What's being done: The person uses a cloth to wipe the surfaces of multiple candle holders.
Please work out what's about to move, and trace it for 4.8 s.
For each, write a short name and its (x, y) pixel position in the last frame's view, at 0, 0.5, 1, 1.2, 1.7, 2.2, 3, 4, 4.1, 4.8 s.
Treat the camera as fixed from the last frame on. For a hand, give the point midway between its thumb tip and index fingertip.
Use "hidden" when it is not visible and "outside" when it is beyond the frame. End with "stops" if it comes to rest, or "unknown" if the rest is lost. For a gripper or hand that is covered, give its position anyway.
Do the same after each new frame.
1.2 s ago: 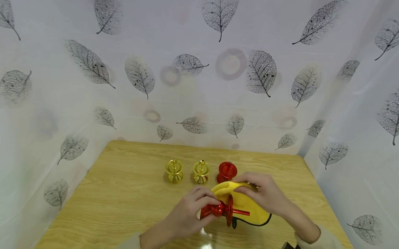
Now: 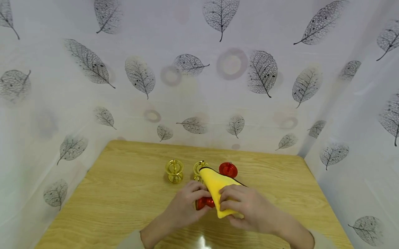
red candle holder: (209, 203) (213, 206) (216, 208) (216, 207) (203, 197) (208, 201) (212, 203) (208, 202) (210, 204) (212, 205)
yellow cloth with black trim: (219, 186) (219, 192) (227, 197) (221, 194) (225, 183) (216, 185) (217, 187) (217, 186) (216, 190) (218, 191)
right hand: (224, 214) (223, 206) (220, 202) (220, 204) (217, 214) (215, 205) (219, 205) (215, 208) (215, 206) (218, 205)

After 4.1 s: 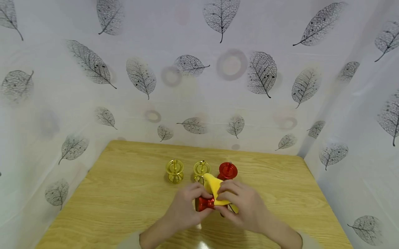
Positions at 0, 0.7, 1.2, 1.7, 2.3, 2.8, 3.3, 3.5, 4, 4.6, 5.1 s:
red candle holder: (210, 203) (212, 204) (204, 198) (209, 200) (209, 196) (205, 183) (209, 185) (209, 185) (211, 189) (214, 190) (214, 192)
yellow cloth with black trim: (216, 189) (218, 190) (223, 186) (218, 189) (240, 203) (230, 208) (224, 209) (224, 209) (226, 210) (224, 212) (226, 214)
left hand: (213, 206) (213, 207) (209, 202) (211, 204) (210, 198) (206, 185) (210, 184) (211, 185) (211, 182) (214, 184) (215, 184)
right hand: (215, 205) (218, 204) (217, 216) (218, 206) (237, 181) (237, 184) (236, 184) (236, 184) (235, 183) (225, 187) (225, 187)

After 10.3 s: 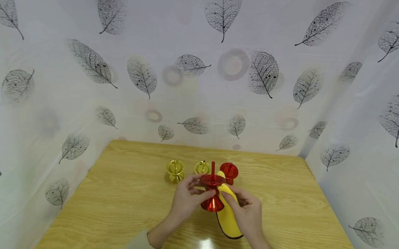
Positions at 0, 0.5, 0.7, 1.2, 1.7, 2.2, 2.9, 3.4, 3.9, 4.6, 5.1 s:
red candle holder: (213, 191) (216, 194) (216, 194) (213, 191) (212, 192) (214, 194) (213, 191) (216, 193) (216, 194) (215, 194) (219, 197)
yellow cloth with black trim: (228, 212) (231, 214) (231, 214) (229, 212) (227, 213) (229, 217) (228, 213) (230, 213) (231, 216) (229, 216) (231, 221)
left hand: (210, 182) (215, 186) (215, 187) (213, 184) (211, 184) (214, 188) (213, 184) (213, 185) (216, 187) (214, 187) (217, 189)

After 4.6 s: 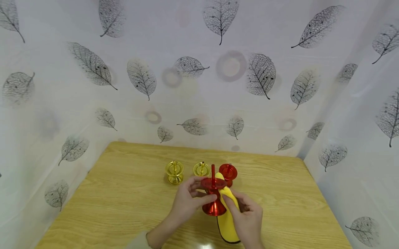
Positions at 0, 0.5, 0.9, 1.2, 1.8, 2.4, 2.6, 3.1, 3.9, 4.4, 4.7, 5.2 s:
red candle holder: (213, 194) (217, 196) (216, 194) (214, 193) (217, 194) (215, 195) (214, 194) (212, 191) (216, 195) (213, 193) (207, 191) (184, 183)
yellow cloth with black trim: (228, 216) (229, 220) (230, 216) (227, 212) (230, 216) (230, 217) (229, 216) (228, 209) (231, 218) (233, 215) (234, 214) (249, 209)
left hand: (213, 187) (216, 189) (215, 187) (214, 187) (212, 187) (214, 188) (213, 188) (211, 185) (215, 188) (212, 188) (205, 186) (182, 181)
right hand: (225, 193) (227, 190) (227, 192) (224, 194) (230, 192) (226, 192) (223, 193) (222, 195) (226, 191) (228, 194) (233, 194) (251, 188)

